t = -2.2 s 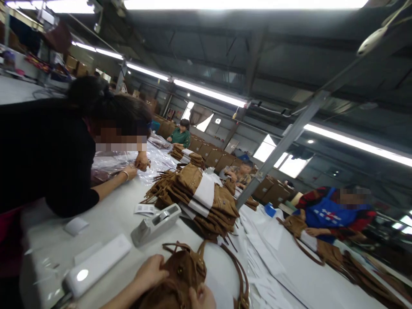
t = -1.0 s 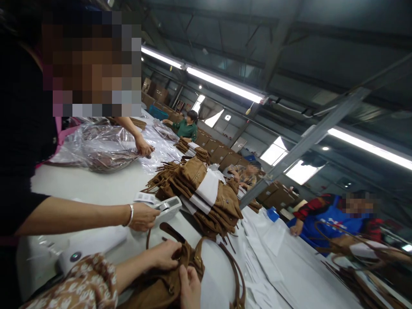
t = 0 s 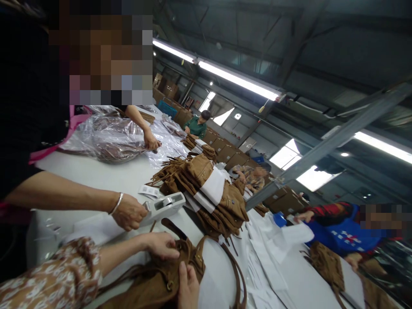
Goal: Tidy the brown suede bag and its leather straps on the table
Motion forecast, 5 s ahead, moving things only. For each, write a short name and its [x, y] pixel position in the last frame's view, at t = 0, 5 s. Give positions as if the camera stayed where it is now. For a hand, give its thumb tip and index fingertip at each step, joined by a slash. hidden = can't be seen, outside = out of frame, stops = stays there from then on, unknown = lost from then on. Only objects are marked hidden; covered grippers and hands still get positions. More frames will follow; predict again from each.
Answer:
brown suede bag with white paper band: [161, 282] outside

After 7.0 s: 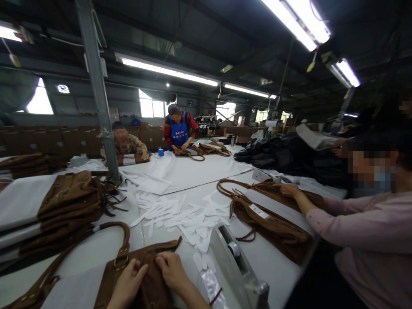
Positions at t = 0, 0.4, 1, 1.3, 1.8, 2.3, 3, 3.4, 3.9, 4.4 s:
brown suede bag with white paper band: [103, 283] [102, 281] [99, 280] [99, 284] [102, 282] [98, 290] [100, 295] [94, 303] [99, 298] outside
left hand: [145, 263]/[140, 270] [139, 254]/[136, 245] [112, 252]/[110, 237] [120, 255]/[117, 241] [133, 250]/[131, 239] [148, 243]/[147, 241] unknown
right hand: [159, 257]/[154, 263] [157, 241]/[153, 253] [136, 264]/[134, 273] [174, 246]/[167, 256] [186, 253]/[186, 272] [138, 259]/[134, 259] [181, 294]/outside unknown

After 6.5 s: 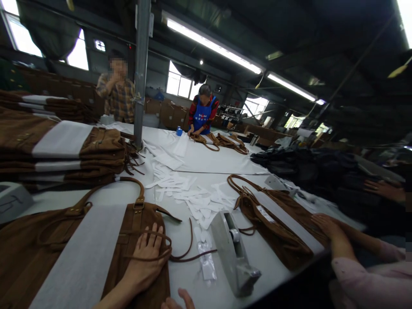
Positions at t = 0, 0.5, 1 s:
left hand: [167, 249]/[162, 227] [167, 247]/[161, 227] [185, 246]/[193, 236]

